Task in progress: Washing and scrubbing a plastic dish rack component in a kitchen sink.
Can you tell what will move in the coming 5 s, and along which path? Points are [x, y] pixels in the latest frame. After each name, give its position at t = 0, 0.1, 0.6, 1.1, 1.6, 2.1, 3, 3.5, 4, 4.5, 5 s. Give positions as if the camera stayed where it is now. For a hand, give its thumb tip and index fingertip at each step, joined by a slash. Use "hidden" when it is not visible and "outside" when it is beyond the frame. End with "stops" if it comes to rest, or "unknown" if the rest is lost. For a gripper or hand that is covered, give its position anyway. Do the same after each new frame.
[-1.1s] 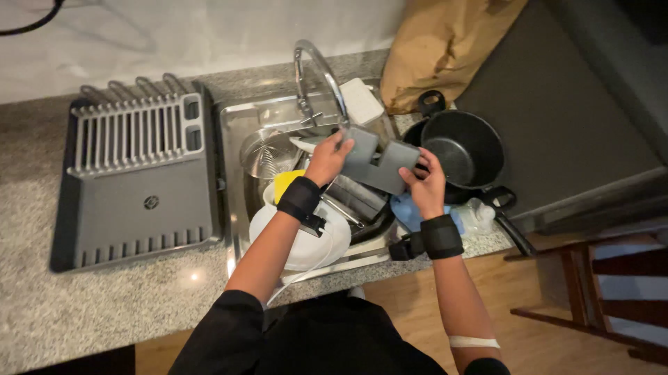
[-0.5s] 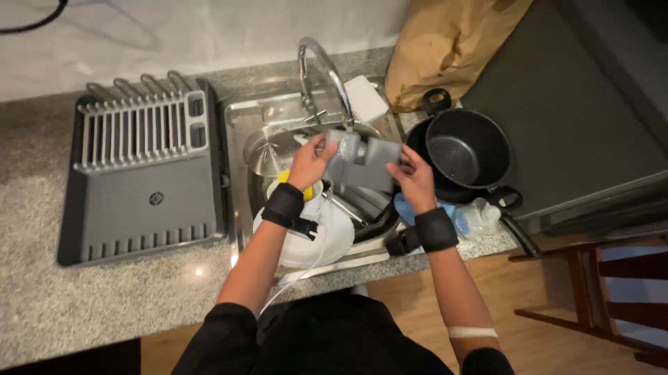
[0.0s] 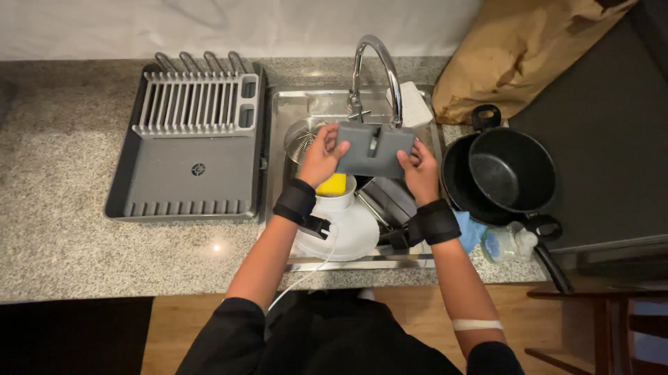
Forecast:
gray plastic cutlery holder: [374, 151] [375, 151] [399, 159] [388, 159] [386, 161] [381, 155] [386, 148] [382, 162] [362, 166] [370, 183] [328, 145]
left hand: [347, 146]/[337, 127] [349, 151]/[342, 129] [364, 170]/[370, 142] [344, 176]/[355, 168] [358, 175]/[342, 133] [353, 179]/[348, 148] [354, 157]/[356, 135] [348, 184]/[350, 161] [356, 169]/[338, 143] [370, 180]/[348, 139] [326, 175]/[305, 158]
right hand: [399, 155]/[409, 138] [402, 158]/[415, 142] [421, 177]/[438, 154] [435, 181]/[432, 159] [416, 188]/[428, 157] [411, 167]/[411, 153] [411, 171]/[423, 142] [408, 171]/[415, 150] [392, 180]/[387, 179] [391, 193]/[385, 195] [380, 196]/[374, 181]

